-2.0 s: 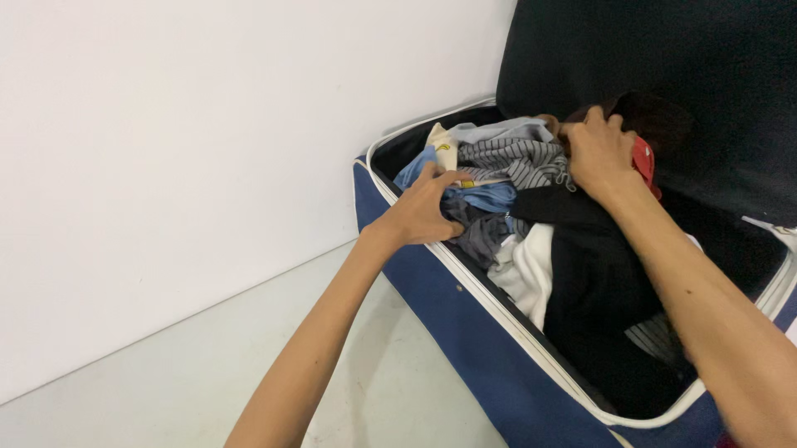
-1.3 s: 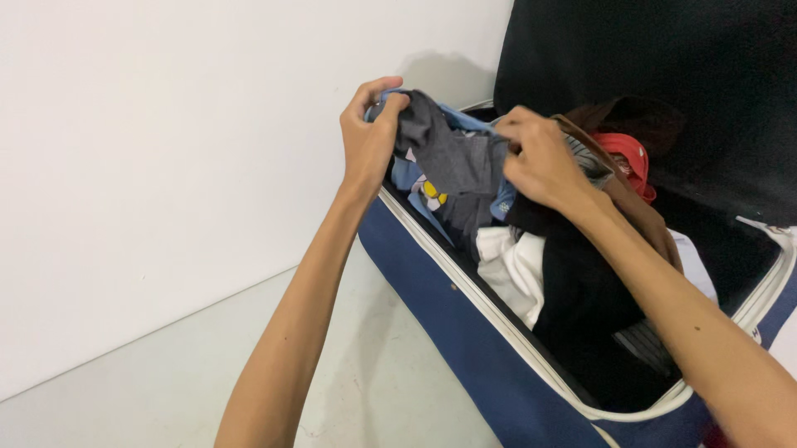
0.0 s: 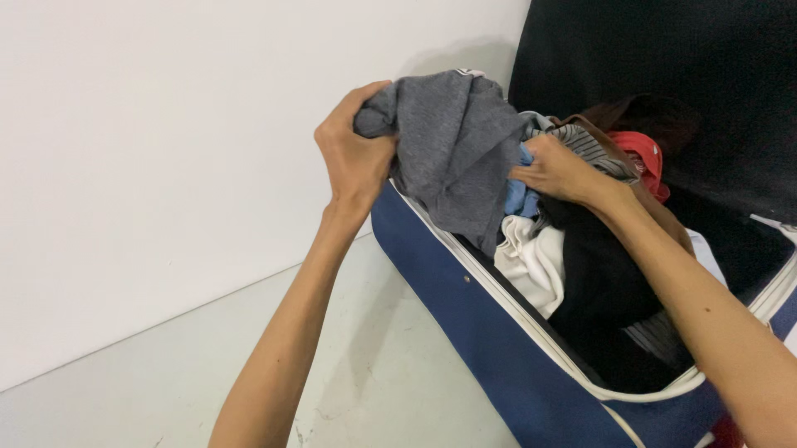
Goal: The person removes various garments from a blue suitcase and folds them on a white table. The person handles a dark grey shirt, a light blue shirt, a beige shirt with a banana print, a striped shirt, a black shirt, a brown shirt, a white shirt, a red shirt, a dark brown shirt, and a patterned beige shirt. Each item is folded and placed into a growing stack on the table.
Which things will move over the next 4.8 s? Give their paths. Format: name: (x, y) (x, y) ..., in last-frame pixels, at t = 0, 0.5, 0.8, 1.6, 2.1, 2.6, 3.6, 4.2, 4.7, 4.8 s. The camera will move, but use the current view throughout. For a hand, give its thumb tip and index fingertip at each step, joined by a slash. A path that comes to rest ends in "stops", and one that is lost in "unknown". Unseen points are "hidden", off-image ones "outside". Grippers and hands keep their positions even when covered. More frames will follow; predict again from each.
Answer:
dark grey printed T-shirt: (451, 147) (264, 172) (329, 334) (280, 381) (220, 439) (140, 411) outside outside outside outside
light blue shirt: (521, 193) (476, 165) (466, 163) stops
left hand: (393, 125)/(389, 84) (255, 174)/(236, 160) (310, 252)/(298, 240) (288, 396)/(258, 357) (171, 393)/(192, 389) outside outside outside outside outside
right hand: (508, 175)/(533, 175) (504, 147)/(525, 127) (353, 332)/(355, 244) (283, 242)/(294, 260) outside/(249, 362) (168, 361)/(178, 356) outside/(24, 447) outside outside outside

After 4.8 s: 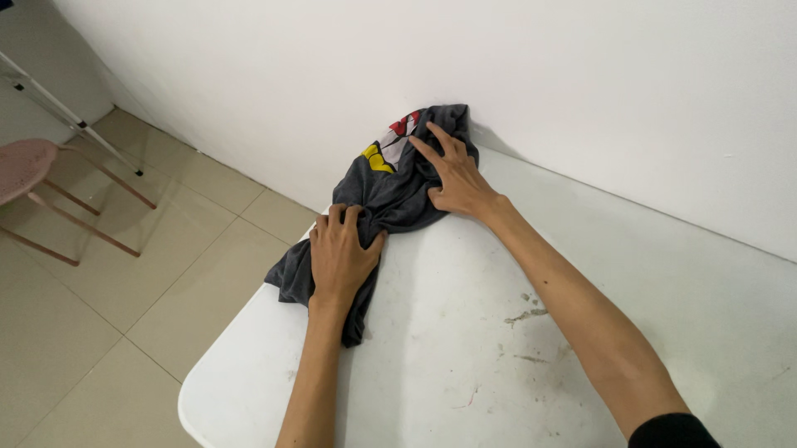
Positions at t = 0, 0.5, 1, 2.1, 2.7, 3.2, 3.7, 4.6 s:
left hand: (384, 237)/(357, 210) (369, 238)/(351, 214) (381, 236)/(354, 203) (370, 272)/(345, 213) (381, 261)/(374, 201) (464, 266)/(464, 247) (618, 313)/(610, 282) outside
right hand: (437, 194)/(412, 142) (429, 177)/(423, 148) (426, 176)/(408, 151) (449, 169)/(420, 143) (443, 182)/(435, 140) (538, 247)/(546, 221) (689, 326)/(701, 300) unknown

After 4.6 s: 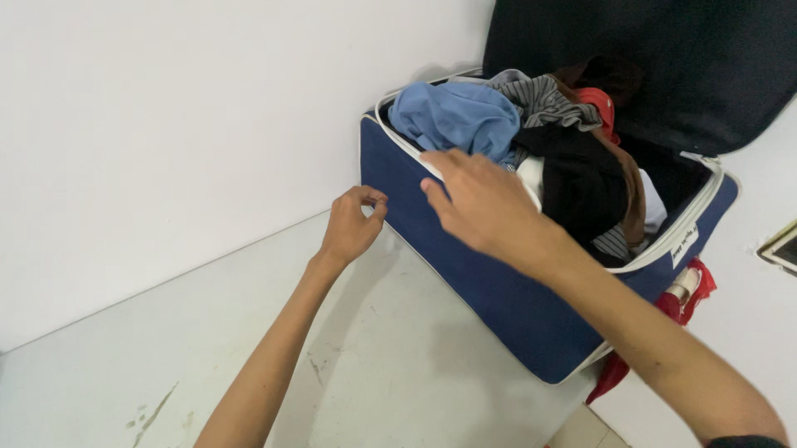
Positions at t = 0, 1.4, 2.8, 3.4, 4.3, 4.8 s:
light blue shirt: (458, 118) (495, 108) (450, 133) (393, 176) (339, 308) (210, 336)
left hand: (381, 202)/(382, 198) (468, 155)/(432, 120) (430, 127)/(429, 117) (360, 188)/(352, 168) (250, 376)/(231, 318) outside
right hand: (425, 186)/(429, 160) (557, 42)/(548, 57) (469, 119)/(462, 104) (416, 187)/(394, 167) (382, 304)/(326, 266) (284, 253)/(274, 227)

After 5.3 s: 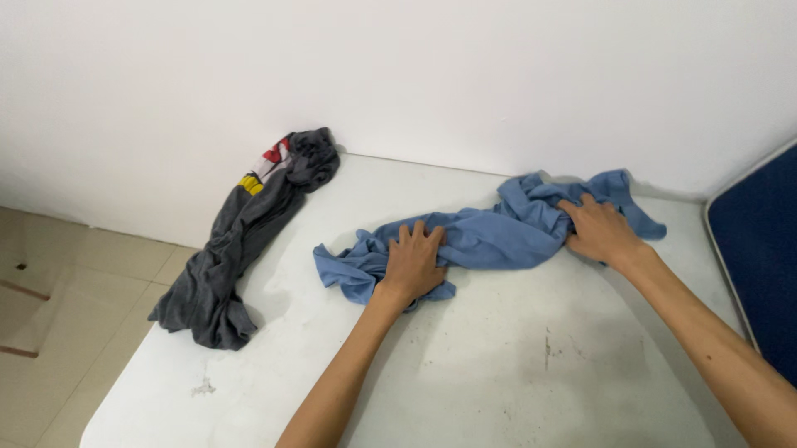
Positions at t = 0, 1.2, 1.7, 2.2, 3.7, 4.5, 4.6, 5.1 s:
light blue shirt: (486, 236) (247, 226) (222, 244) (269, 231) stops
left hand: (440, 270)/(439, 241) (252, 249)/(209, 230) (299, 215)/(286, 189) (380, 239)/(374, 223) outside outside outside outside
right hand: (573, 239)/(561, 203) (313, 188)/(283, 151) (338, 213)/(332, 178) (458, 239)/(457, 218) outside outside outside outside

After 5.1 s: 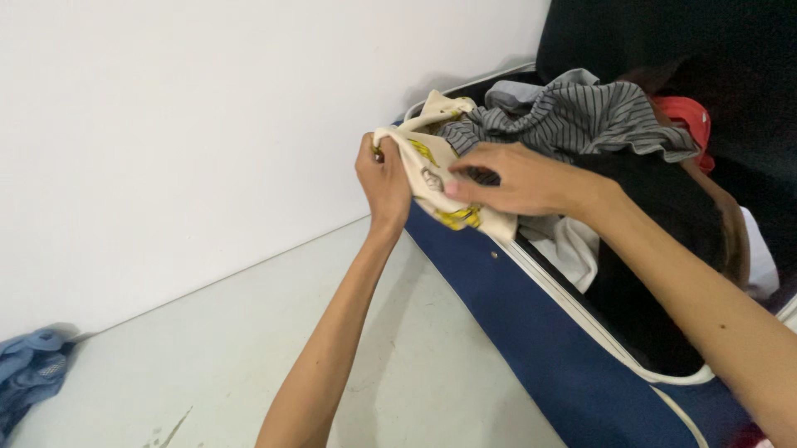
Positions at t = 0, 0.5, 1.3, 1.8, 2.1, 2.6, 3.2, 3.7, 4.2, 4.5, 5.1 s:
beige banana-print shirt: (438, 174) (368, 190) (239, 348) (163, 335) (216, 311) (260, 359) (241, 387) (241, 393) (207, 402) (174, 405) (129, 404)
left hand: (387, 137)/(399, 150) (282, 198)/(311, 205) (17, 412)/(39, 405) (129, 405)/(123, 365) outside (107, 427)/(97, 396) (70, 407)/(75, 410) outside/(152, 377) outside outside outside
right hand: (453, 193)/(463, 173) (412, 216)/(412, 161) (161, 254)/(172, 266) (67, 277)/(61, 296) (283, 176)/(273, 190) (284, 315)/(296, 299) (304, 316)/(299, 302) (285, 405)/(288, 298) (290, 372)/(282, 320) (295, 328)/(288, 307) (232, 337)/(228, 315)

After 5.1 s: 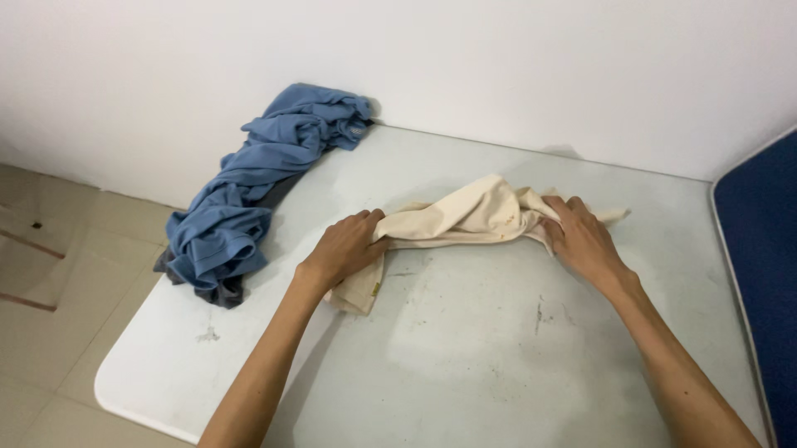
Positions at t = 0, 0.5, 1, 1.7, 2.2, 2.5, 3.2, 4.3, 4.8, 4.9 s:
beige banana-print shirt: (455, 218) (255, 104) (251, 183) (248, 181) (247, 178) (254, 181) (254, 188) hidden hidden hidden
left hand: (385, 243)/(381, 221) (175, 200)/(163, 161) (258, 229)/(220, 180) (266, 219)/(207, 169) (240, 234)/(218, 175) (246, 244)/(225, 178) (451, 242)/(435, 206) outside outside outside
right hand: (546, 225)/(547, 205) (375, 50)/(358, 26) (306, 139)/(289, 111) (304, 156)/(289, 119) (341, 171)/(296, 131) (343, 159)/(297, 125) (547, 243)/(551, 221) outside outside outside

